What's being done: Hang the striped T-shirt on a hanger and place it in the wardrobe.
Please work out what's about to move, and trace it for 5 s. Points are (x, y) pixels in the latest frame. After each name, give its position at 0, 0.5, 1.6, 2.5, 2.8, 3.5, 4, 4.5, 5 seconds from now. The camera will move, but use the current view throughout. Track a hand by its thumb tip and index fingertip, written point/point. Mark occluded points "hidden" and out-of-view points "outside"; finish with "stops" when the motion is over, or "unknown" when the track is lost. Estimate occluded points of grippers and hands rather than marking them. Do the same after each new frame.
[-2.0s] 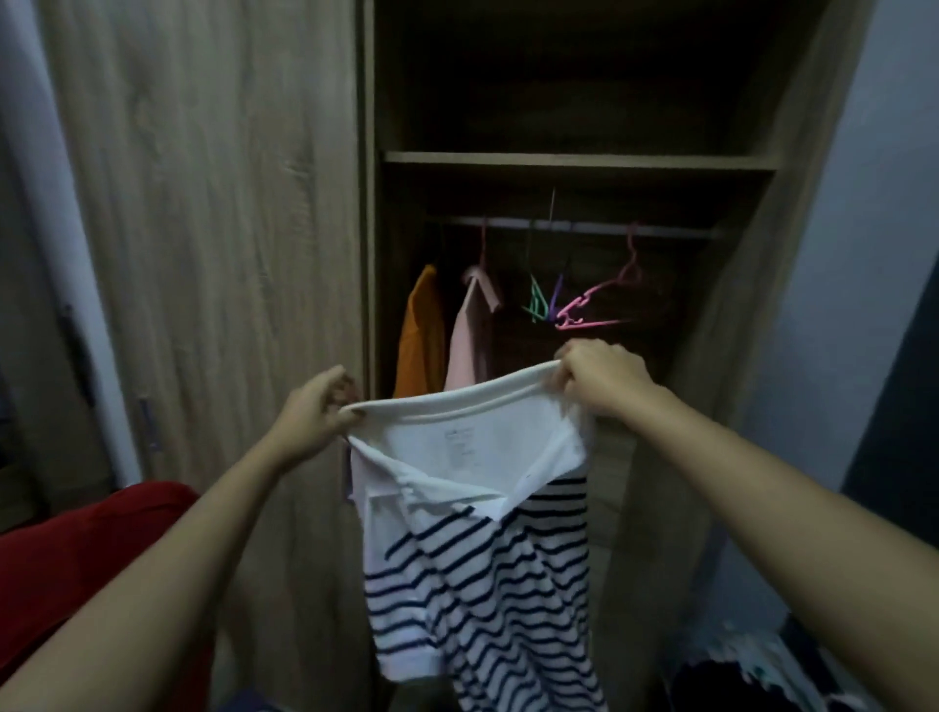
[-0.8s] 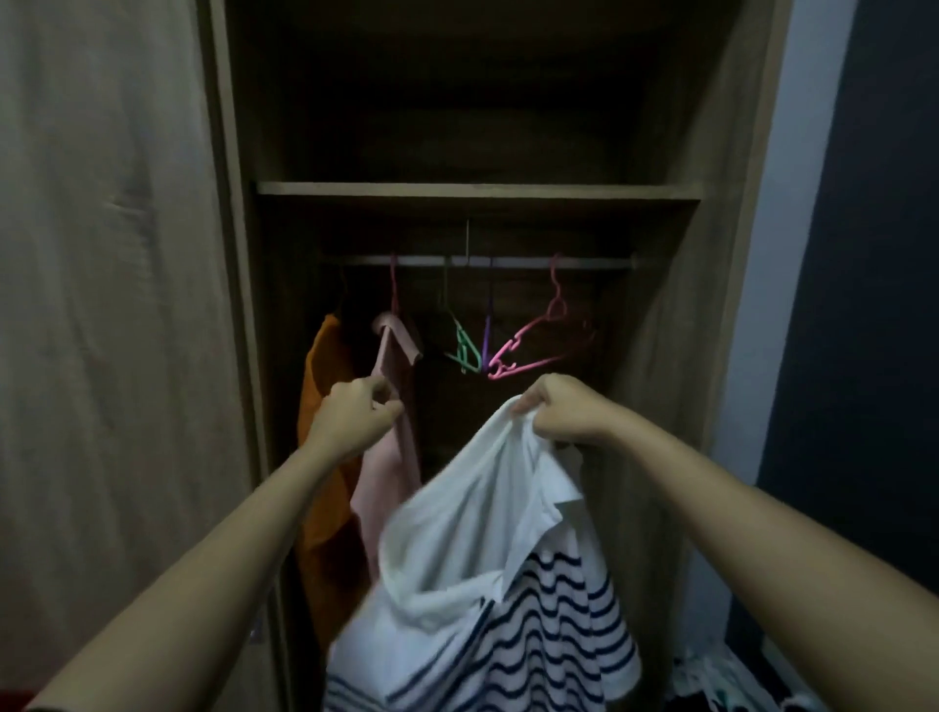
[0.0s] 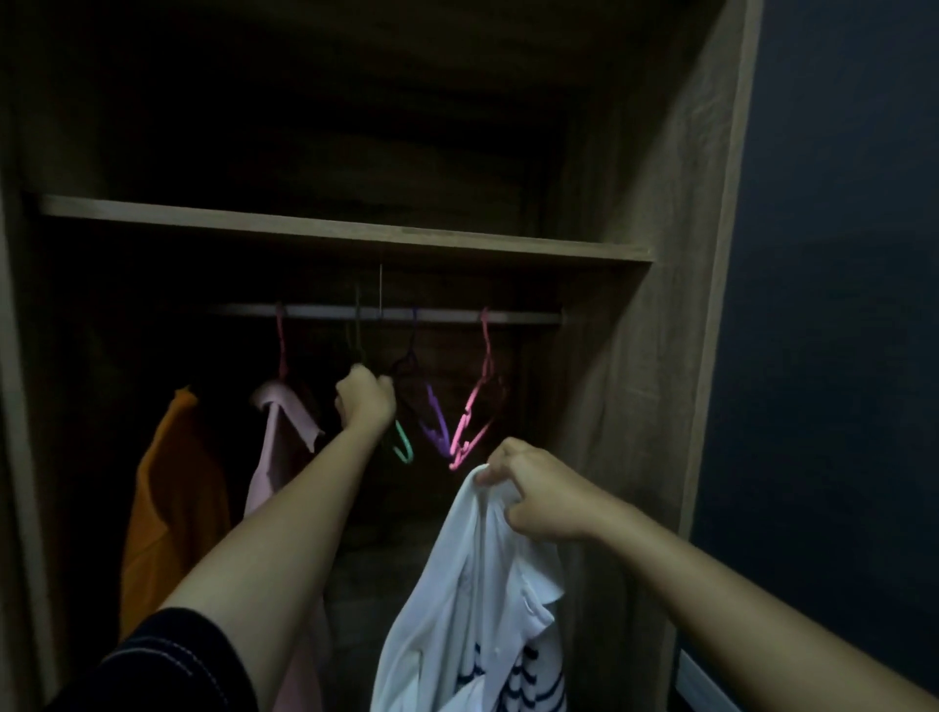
white and navy striped polo shirt: (484, 639) outside outside outside outside outside outside outside outside
green plastic hanger: (379, 404) (324, 532) outside (464, 623) (422, 629) (429, 603) (338, 581) (339, 563) (402, 463)
left hand: (376, 379)/(367, 383) (327, 527)/(317, 551) outside outside (315, 654)/(312, 603) (247, 689)/outside (114, 654)/(102, 671) (151, 634)/(124, 649) (381, 505)/(324, 529)
right hand: (510, 498)/(468, 463) (495, 572)/(458, 537) (438, 578)/(403, 521) (547, 539)/(541, 526) (496, 568)/(498, 562) (512, 543)/(523, 566) (599, 548)/(565, 546) (508, 535)/(513, 492) (360, 447)/(355, 479)

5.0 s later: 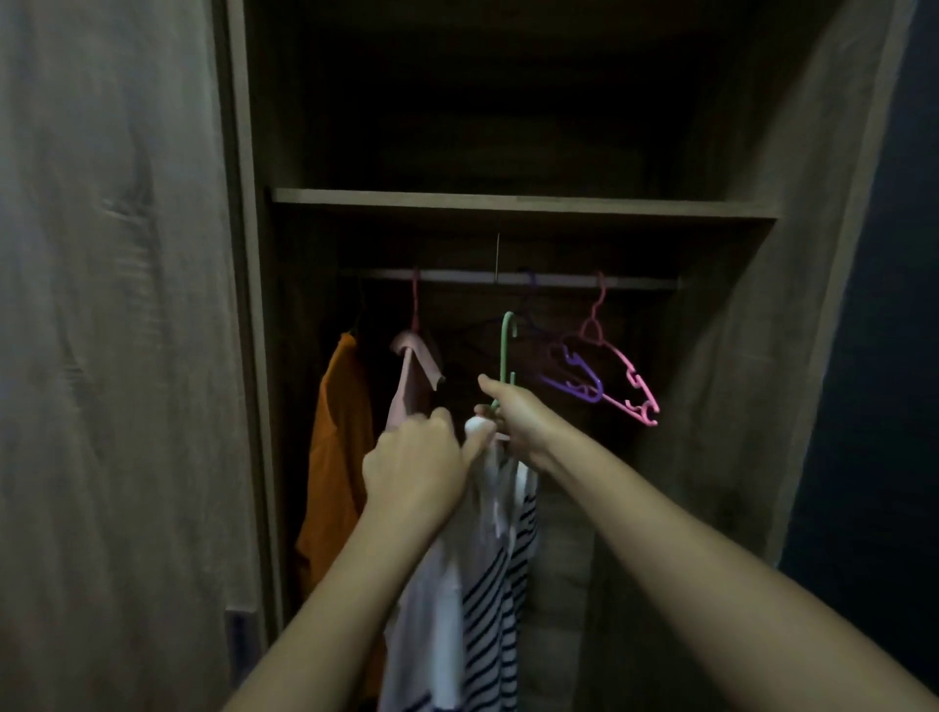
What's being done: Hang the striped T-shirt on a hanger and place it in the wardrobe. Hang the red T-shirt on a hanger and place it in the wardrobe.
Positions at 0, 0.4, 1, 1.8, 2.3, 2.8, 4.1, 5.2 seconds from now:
white and navy striped polo shirt: (477, 587) (500, 508) (478, 465) (498, 513) stops
green plastic hanger: (505, 385) (487, 343) (466, 323) (476, 326) stops
left hand: (488, 413)/(445, 429) (405, 404)/(404, 356) (408, 391)/(406, 349) (306, 546)/(272, 503) outside outside outside outside
right hand: (475, 377)/(469, 403) (471, 368)/(470, 358) (474, 352)/(462, 347) (348, 480)/(333, 447) outside outside outside outside

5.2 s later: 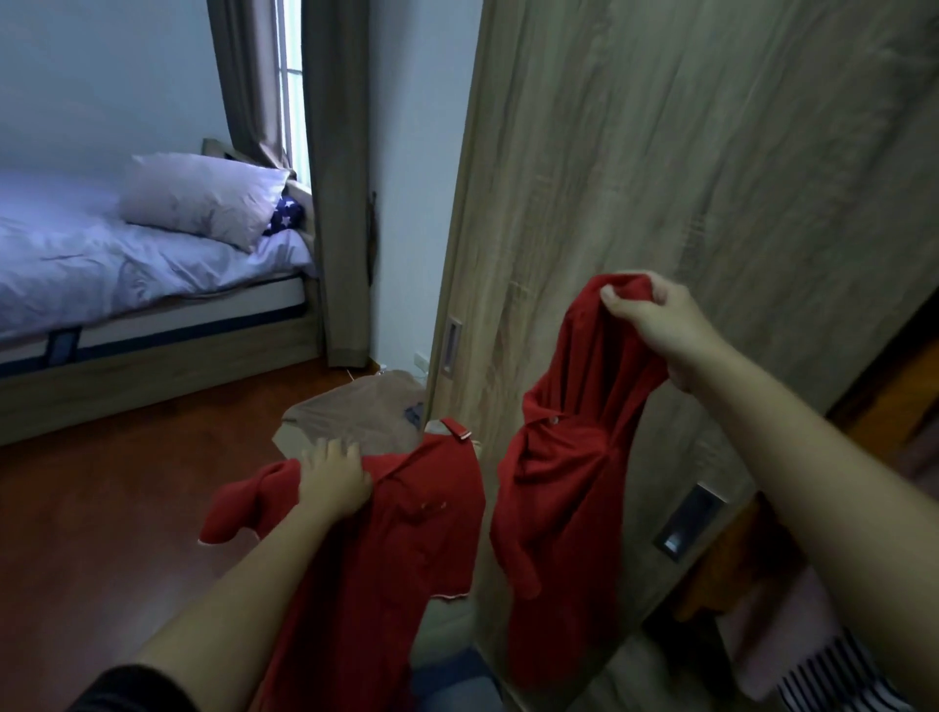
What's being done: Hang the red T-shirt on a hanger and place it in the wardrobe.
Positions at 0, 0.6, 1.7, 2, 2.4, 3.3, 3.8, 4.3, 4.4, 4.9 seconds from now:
red polo shirt with orange trim: (565, 492) (700, 631) outside outside outside outside outside outside outside outside
left hand: (372, 465)/(353, 441) (635, 444)/(639, 408) outside outside outside outside outside outside outside outside
right hand: (597, 292)/(599, 283) outside unknown

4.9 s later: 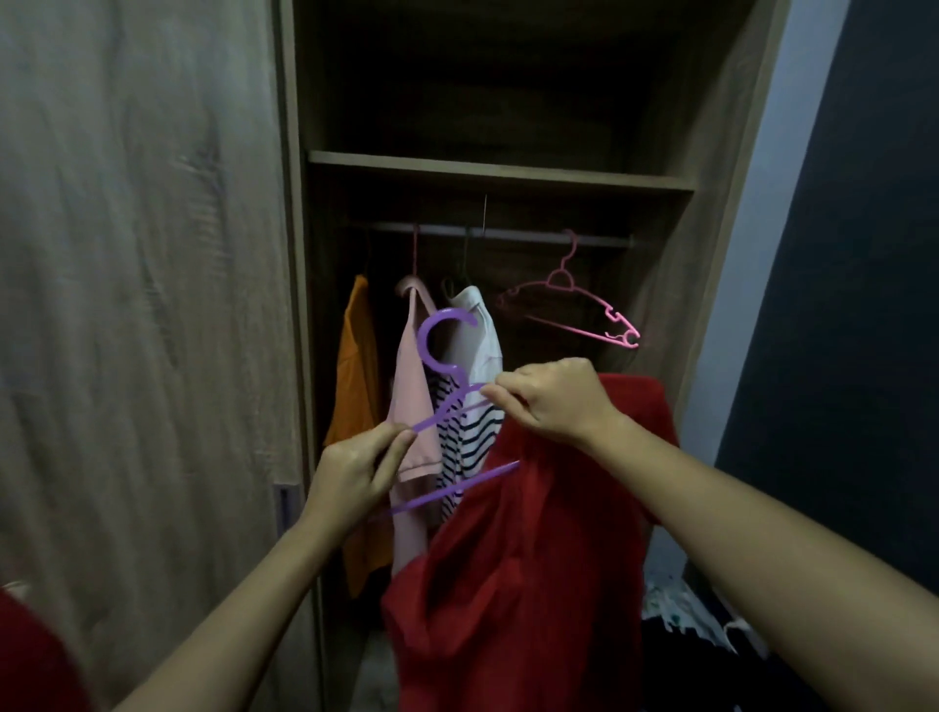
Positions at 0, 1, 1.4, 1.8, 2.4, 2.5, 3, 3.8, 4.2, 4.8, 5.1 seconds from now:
red polo shirt with orange trim: (543, 573) (539, 551) (493, 536) (458, 511) (465, 520) (477, 506) (545, 428) (535, 372) (539, 337) stops
purple plastic hanger: (462, 426) (529, 388) (513, 377) (481, 344) (513, 371) (523, 359) (532, 294) (521, 269) stops
left hand: (406, 423)/(403, 424) (481, 410)/(478, 372) (425, 378)/(407, 380) (373, 361)/(381, 357) (461, 382)/(439, 377) (486, 376)/(462, 371) (563, 356)/(545, 304) (561, 319)/(529, 282) (472, 348)/(452, 311) outside outside
right hand: (483, 386)/(514, 396) (553, 359)/(581, 378) (567, 353)/(575, 362) (592, 349)/(592, 357) (497, 348)/(493, 373) (506, 335)/(504, 359) (523, 300)/(516, 301) (520, 281)/(517, 285) (458, 281)/(447, 271) (91, 517)/(66, 511) outside

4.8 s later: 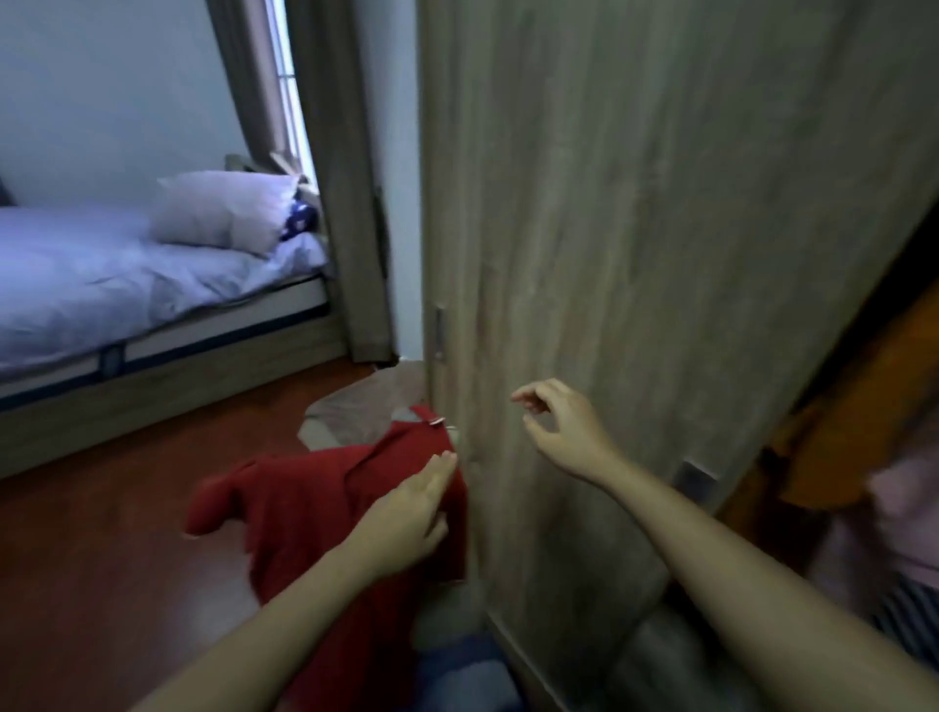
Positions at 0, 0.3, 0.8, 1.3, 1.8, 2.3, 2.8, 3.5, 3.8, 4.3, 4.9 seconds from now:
red polo shirt with white trim and gold logo: (345, 543) (345, 543) (323, 530) (275, 498) (464, 586) outside outside hidden hidden hidden outside
left hand: (432, 517)/(441, 452) (340, 517)/(327, 475) (342, 515)/(328, 468) (380, 359)/(392, 344) (440, 307)/(452, 292) (849, 449)/(893, 416) outside unknown
right hand: (524, 423)/(508, 406) (419, 411)/(439, 404) (394, 415)/(398, 398) (419, 269)/(407, 263) (740, 334)/(782, 310) outside unknown

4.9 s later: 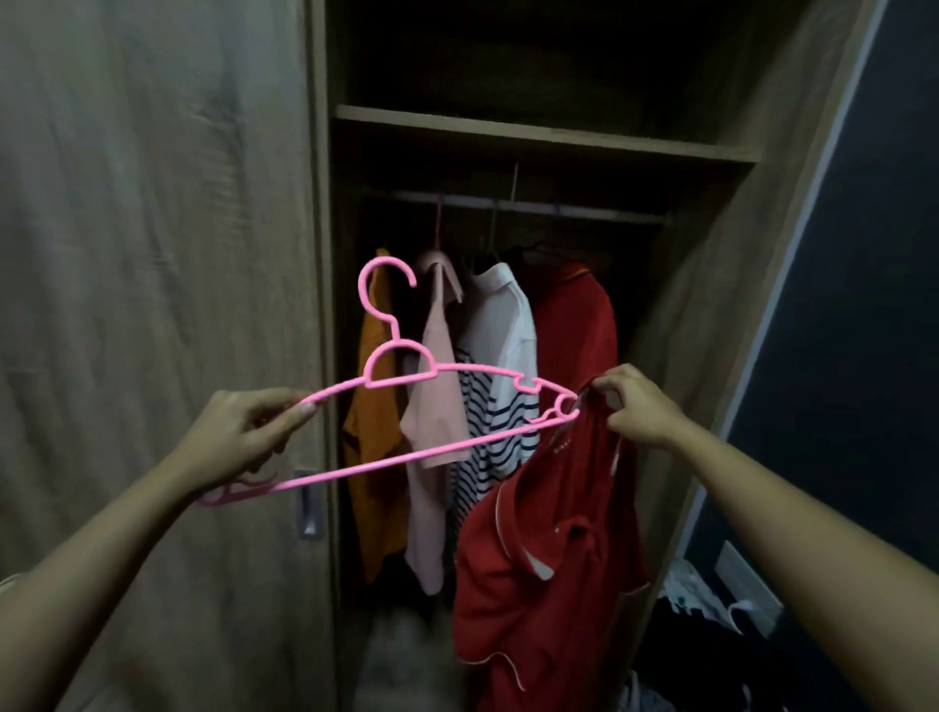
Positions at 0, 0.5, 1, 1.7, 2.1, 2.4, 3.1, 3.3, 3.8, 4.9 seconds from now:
red polo shirt with white trim and gold logo: (550, 573) (506, 597) (533, 603) (524, 601) (495, 580) (492, 589) (486, 593) (490, 579) (602, 537) (643, 386)
bright pink plastic hanger: (403, 411) (455, 446) (476, 396) (566, 453) (519, 404) (532, 409) (512, 410) (534, 391) (663, 336) (642, 277)
left hand: (321, 401)/(326, 410) (369, 462)/(384, 462) (484, 576)/(483, 531) (346, 471)/(384, 456) (435, 432)/(441, 417) (445, 427)/(419, 374) (409, 437)/(421, 417) (448, 410)/(439, 413) (598, 333)/(582, 364) (575, 333)/(579, 290)
right hand: (617, 419)/(593, 389) (488, 399)/(492, 392) (508, 335)/(527, 360) (603, 419)/(609, 423) (563, 373)/(570, 382) (586, 384)/(590, 386) (611, 409)/(610, 399) (603, 395)/(622, 359) (621, 310)/(604, 340) (632, 278)/(639, 288)

